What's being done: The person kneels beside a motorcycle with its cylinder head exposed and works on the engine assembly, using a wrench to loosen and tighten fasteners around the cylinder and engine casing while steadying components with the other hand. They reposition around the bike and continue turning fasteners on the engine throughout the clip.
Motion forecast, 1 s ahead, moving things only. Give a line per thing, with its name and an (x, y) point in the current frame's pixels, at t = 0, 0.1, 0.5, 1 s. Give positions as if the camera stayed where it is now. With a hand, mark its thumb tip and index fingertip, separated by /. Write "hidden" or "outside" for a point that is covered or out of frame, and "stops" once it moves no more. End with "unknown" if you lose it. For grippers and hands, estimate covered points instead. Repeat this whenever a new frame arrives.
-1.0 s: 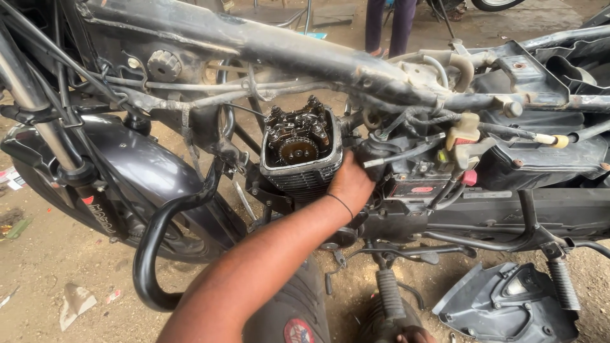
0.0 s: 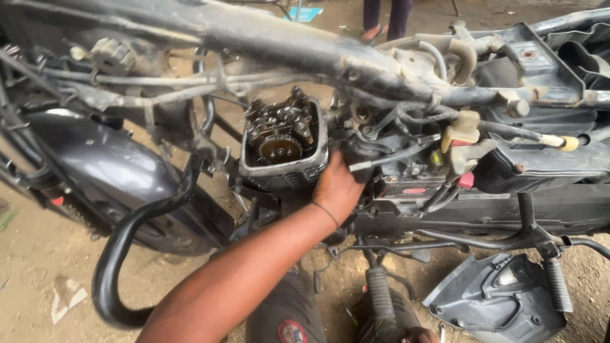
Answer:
left hand: (351, 181)/(356, 163) (347, 186)/(350, 173) (346, 186)/(350, 177) (345, 179)/(351, 168)

